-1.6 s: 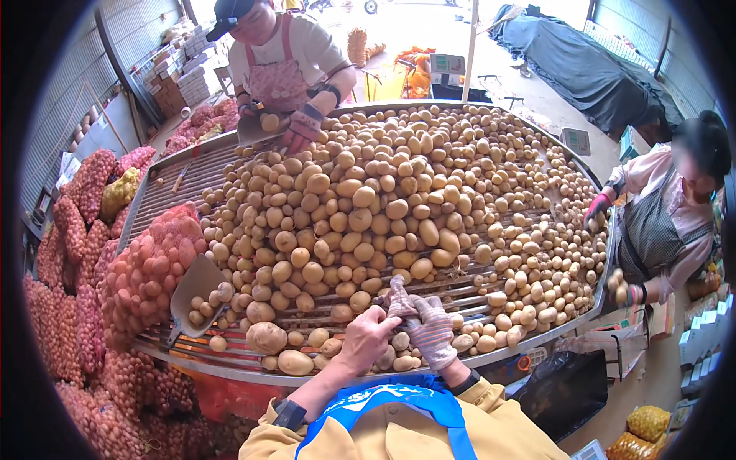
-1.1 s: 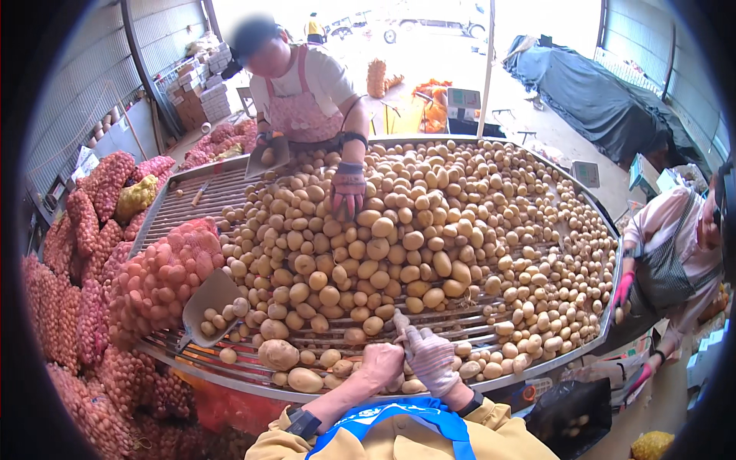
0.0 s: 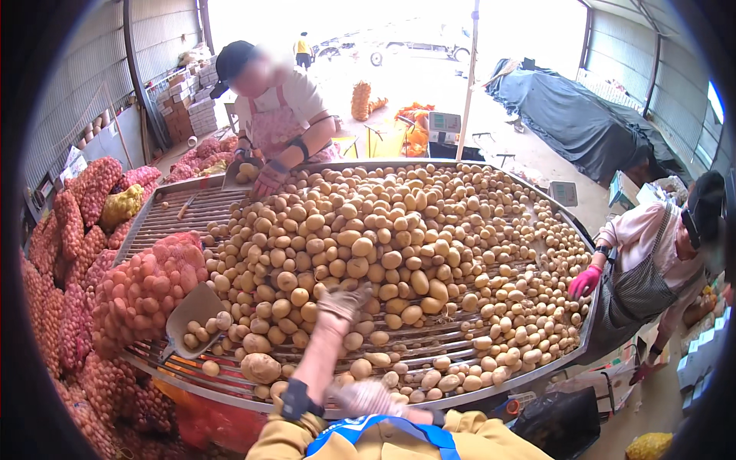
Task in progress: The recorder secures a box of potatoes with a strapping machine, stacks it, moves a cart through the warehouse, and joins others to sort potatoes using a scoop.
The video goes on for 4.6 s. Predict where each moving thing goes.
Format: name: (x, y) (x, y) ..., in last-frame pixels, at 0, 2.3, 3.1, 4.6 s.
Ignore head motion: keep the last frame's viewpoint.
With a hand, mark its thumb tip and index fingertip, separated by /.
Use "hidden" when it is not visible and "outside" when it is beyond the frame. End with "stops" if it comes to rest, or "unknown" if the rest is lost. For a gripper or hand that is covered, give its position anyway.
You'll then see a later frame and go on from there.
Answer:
large lumpy potato: (261, 368) (261, 368) (261, 368) (252, 340)
left hand: (359, 296)/(361, 281) (357, 304)/(390, 300) (183, 344)/(175, 344) (195, 367)/(201, 379)
right hand: (352, 385)/(349, 379) (353, 375)/(350, 366) (232, 327)/(220, 314) (261, 383)/(245, 353)

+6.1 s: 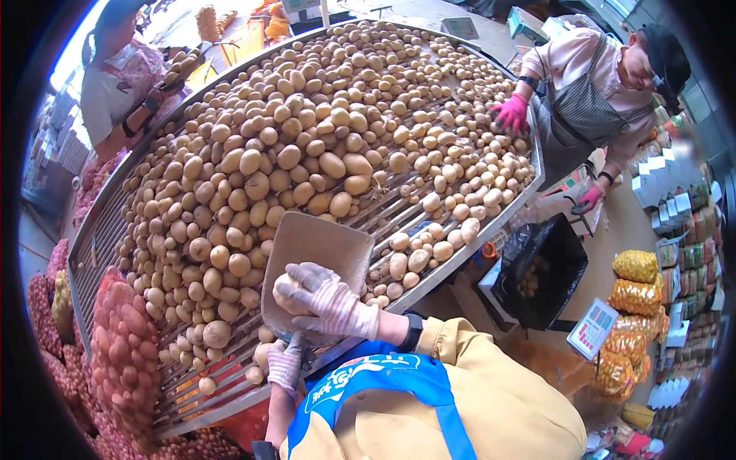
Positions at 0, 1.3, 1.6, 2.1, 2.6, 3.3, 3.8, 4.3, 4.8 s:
gray scoop: (316, 270) (321, 274) (298, 289) (283, 273) (310, 268) (330, 257) (328, 250) (339, 235) (351, 224)
large lumpy potato: (292, 293) (310, 275) (289, 292) (273, 274) (299, 271) (319, 256) (319, 252) (331, 239) (342, 226)
small pale oval potato: hidden (307, 244) (271, 268) (251, 256) (281, 248) (308, 231) (305, 229) (318, 214) (335, 199)
medium tan potato: hidden hidden hidden hidden hidden hidden (312, 160) (370, 213) (377, 209)
left hand: (300, 331)/(306, 343) (323, 327)/(333, 335) (314, 334)/(325, 344) (300, 320)/(313, 332) (315, 320)/(326, 331) (327, 311)/(335, 323) (324, 306)/(336, 318) (332, 289)/(341, 301) (338, 277)/(345, 290)
right hand: (302, 319)/(285, 280) (321, 181)/(309, 144) (247, 145)/(247, 128) (298, 177)/(295, 167) (392, 199)/(383, 187) (339, 190)/(322, 172) (320, 161)/(311, 152) (324, 153)/(320, 142) (354, 136)/(349, 125)

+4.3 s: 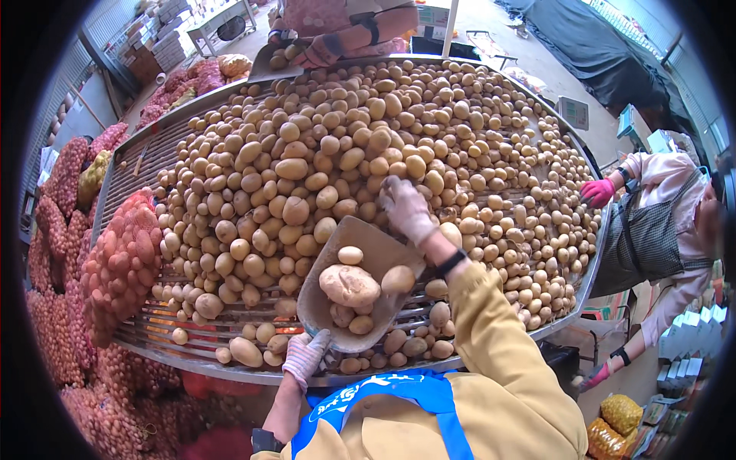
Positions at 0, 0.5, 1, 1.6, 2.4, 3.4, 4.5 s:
gray scoop: (359, 284) (376, 279) (359, 287) (375, 285) (363, 282) (389, 283) (388, 287)
large lumpy potato: (350, 285) (366, 279) (349, 289) (364, 286) (350, 286) (377, 285) (382, 288)
small pale oval potato: (350, 255) (372, 249) (350, 258) (368, 256) (353, 256) (385, 255) hidden
medium tan potato: (398, 279) (407, 279) (387, 283) (404, 286) (386, 283) (414, 287) hidden
left hand: (326, 329)/(329, 342) (337, 323)/(338, 335) (327, 332)/(330, 346) (338, 326)/(339, 341) (331, 326)/(333, 339) (349, 320)/(351, 327) (351, 319)/(350, 327)
right hand: (382, 199)/(384, 187) (421, 194)/(421, 180) (385, 218)/(378, 201) (417, 212)/(427, 198) (349, 214)/(342, 198) (435, 223)/(441, 208) (421, 276)/(427, 244)

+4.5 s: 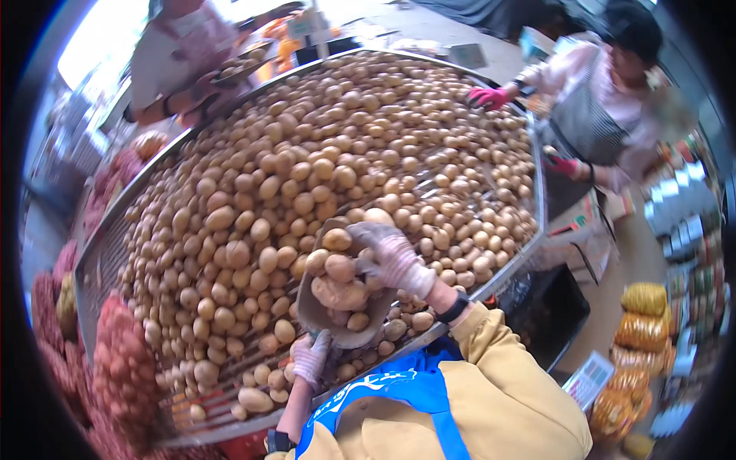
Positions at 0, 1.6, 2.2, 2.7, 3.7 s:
gray scoop: (343, 290) (500, 459) (499, 411) (316, 307) (307, 303)
large smooth oval potato: (378, 219) (378, 219) (378, 219) (378, 219) (405, 234)
left hand: (325, 334)/(330, 342) outside/(500, 457) (455, 419)/(459, 402) (307, 359)/(311, 357) (310, 353)/(311, 350)
right hand: (358, 265)/(347, 235) (472, 459)/(471, 452) (531, 402)/(530, 396) (410, 263)/(420, 241) (416, 238)/(397, 230)

